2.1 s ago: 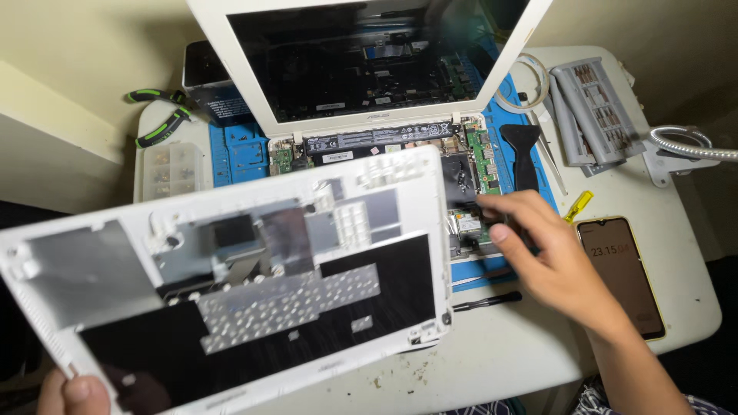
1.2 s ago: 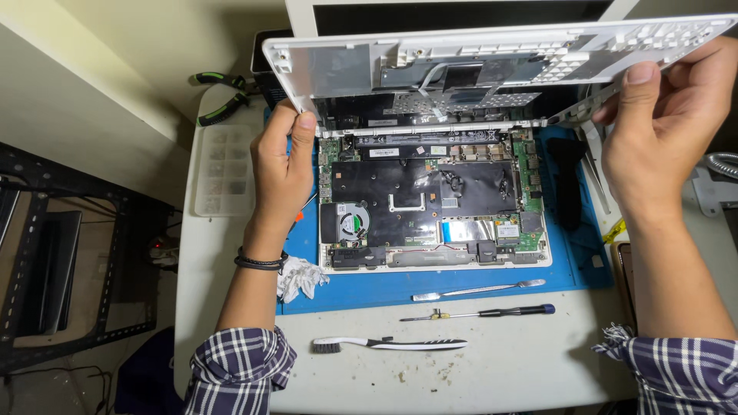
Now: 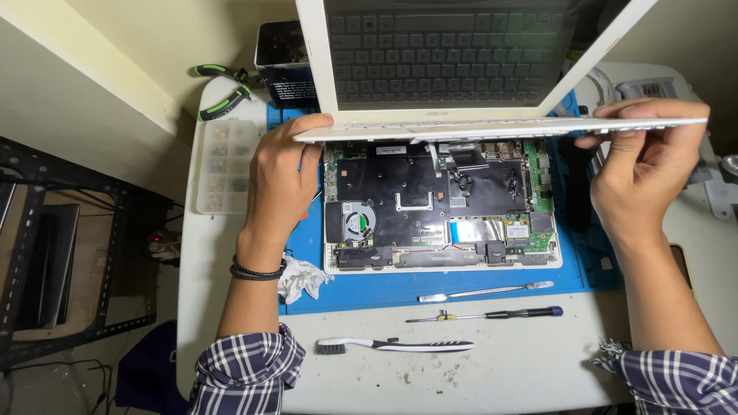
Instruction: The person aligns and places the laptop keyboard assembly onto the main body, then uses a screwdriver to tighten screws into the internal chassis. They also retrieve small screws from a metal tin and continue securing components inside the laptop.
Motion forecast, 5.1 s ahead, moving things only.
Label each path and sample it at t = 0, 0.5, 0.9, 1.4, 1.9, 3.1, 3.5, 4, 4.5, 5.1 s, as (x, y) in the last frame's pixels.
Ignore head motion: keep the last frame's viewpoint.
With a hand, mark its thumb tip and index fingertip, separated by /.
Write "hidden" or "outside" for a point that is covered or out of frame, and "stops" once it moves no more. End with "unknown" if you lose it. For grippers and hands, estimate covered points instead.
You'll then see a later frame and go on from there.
white laptop keyboard assembly: (467, 128) (466, 141) (462, 154) (453, 191) (441, 196) (477, 147) (469, 145) (463, 157) (465, 162) (463, 153)
white ASUS laptop body with screen: (438, 167) (438, 167) (438, 167) (438, 167) (438, 167) (438, 167) (438, 167) (438, 167) (437, 125) (441, 165)
left hand: (312, 138)/(328, 123) (316, 147)/(334, 124) (316, 176)/(337, 127) (351, 264)/(362, 233) (353, 267)/(359, 247) (349, 174)/(369, 164) (347, 163)/(362, 156) (345, 184)/(361, 180) (346, 193)/(363, 183) (347, 166)/(362, 162)
right hand: (636, 111)/(636, 116) (629, 128)/(621, 129) (627, 158)/(615, 147) (577, 207)/(581, 198) (599, 251)/(549, 207) (463, 218)/(470, 193) (433, 202)/(438, 185) (437, 210)/(436, 210) (453, 259)/(451, 269) (451, 264)/(455, 259)

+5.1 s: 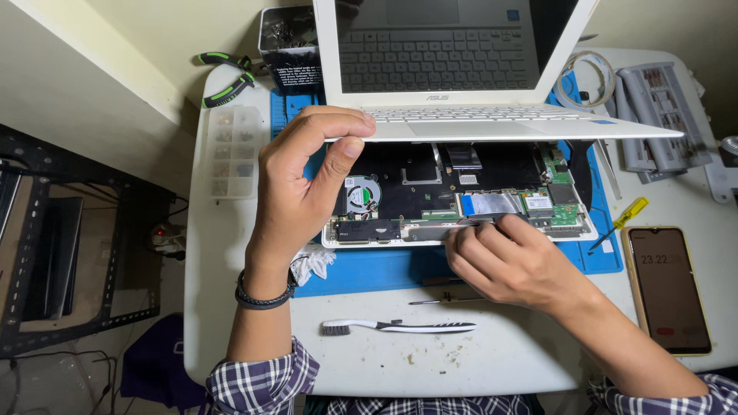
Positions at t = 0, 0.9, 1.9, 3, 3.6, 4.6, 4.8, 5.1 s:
white laptop keyboard assembly: (467, 123) (464, 114) (460, 106) (481, 111) (483, 118) (474, 120) (467, 119) (453, 119)
white ASUS laptop body with screen: (444, 144) (439, 136) (439, 132) (447, 133) (461, 127) (455, 125) (438, 126) (416, 128)
left hand: (353, 137)/(368, 135) (350, 112)/(368, 113) (348, 102)/(344, 111) (357, 192)/(362, 128) (429, 257)/(358, 133) (428, 258)/(357, 140) stops
right hand: (455, 242)/(459, 237) (458, 240)/(473, 253) (460, 240)/(482, 224) (474, 243)/(491, 240) (471, 242)/(494, 235) (552, 220)/(542, 220) (618, 187)/(597, 182) (607, 173)/(566, 163)

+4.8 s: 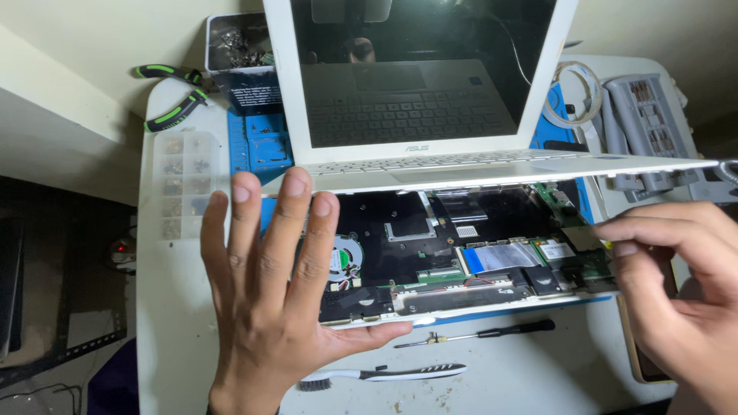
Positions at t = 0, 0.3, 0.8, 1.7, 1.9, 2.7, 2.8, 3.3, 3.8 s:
white laptop keyboard assembly: (455, 172) (440, 174) (436, 172) (446, 173) (450, 172) (450, 197) (450, 205) (445, 248) (468, 239)
white ASUS laptop body with screen: (424, 194) (416, 196) (424, 163) (420, 159) stops
left hand: (417, 329)/(329, 201) (415, 329)/(333, 201) (415, 329)/(336, 207) (409, 331)/(327, 218) (408, 332)/(325, 219) (377, 326)/(317, 255) (374, 325)/(322, 270) (333, 313)/(338, 303) (323, 282)/(340, 272)
right hand: (621, 238)/(598, 232) (605, 213)/(561, 200) (559, 200)/(554, 209) (596, 204)/(590, 222) (593, 203)/(583, 223) (575, 235)/(551, 220) (572, 237)/(550, 210) (551, 267)/(547, 208) (553, 260)/(547, 219)

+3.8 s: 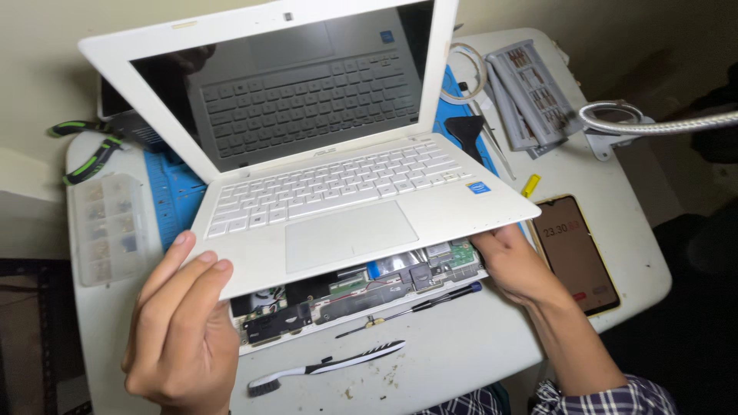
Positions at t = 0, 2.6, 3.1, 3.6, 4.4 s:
white laptop keyboard assembly: (344, 213) hidden hidden (585, 329) (585, 329)
white ASUS laptop body with screen: (327, 152) (341, 191) stops
black precision screwdriver with blue cap: (414, 309) (414, 309) (414, 309) (414, 309) (451, 349)
left hand: (205, 274)/(225, 263) (350, 323)/(368, 334) (355, 326)/(371, 335) (349, 322)/(367, 334) (390, 349)/(382, 337)

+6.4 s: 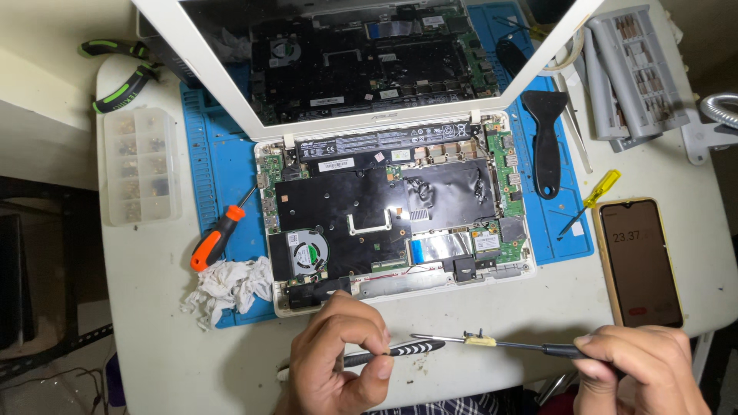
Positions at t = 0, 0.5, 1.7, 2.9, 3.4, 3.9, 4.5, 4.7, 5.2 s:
black precision screwdriver with blue cap: (540, 348) (536, 358) (624, 310) (614, 267) (589, 260) (595, 246) (588, 250) stops
left hand: (386, 354)/(381, 348) (387, 359)/(387, 352) (449, 343)/(430, 292) (461, 331)/(449, 323) (461, 326)/(446, 327) stops
right hand: (592, 346)/(584, 341) (582, 349)/(581, 353) (671, 346)/(653, 313) (704, 310)/(675, 275) (635, 273)/(657, 251) (612, 242)/(671, 256) (600, 244)/(651, 257) (602, 247)/(656, 270) (660, 242)/(628, 243)

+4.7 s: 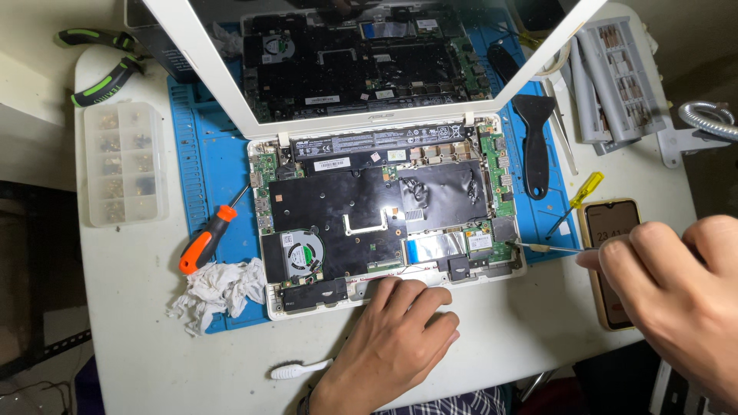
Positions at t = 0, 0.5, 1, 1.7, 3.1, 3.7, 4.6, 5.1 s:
black precision screwdriver with blue cap: (580, 251) (583, 250) (586, 245) (565, 323) (509, 338) (520, 345) (522, 348) (529, 343)
left hand: (455, 324)/(437, 328) (454, 325)/(438, 326) (454, 327)/(440, 327) (475, 326)/(474, 309) (373, 349)/(365, 348) (383, 350)/(378, 352) (373, 327)/(386, 338) (387, 328)/(396, 350)
right hand: (592, 245)/(642, 266) (646, 239)/(616, 240) (662, 230)/(661, 257) (630, 317)/(597, 302) (526, 336)/(525, 308) (540, 342)/(544, 318) (565, 356)/(547, 322) (557, 340)/(542, 318)

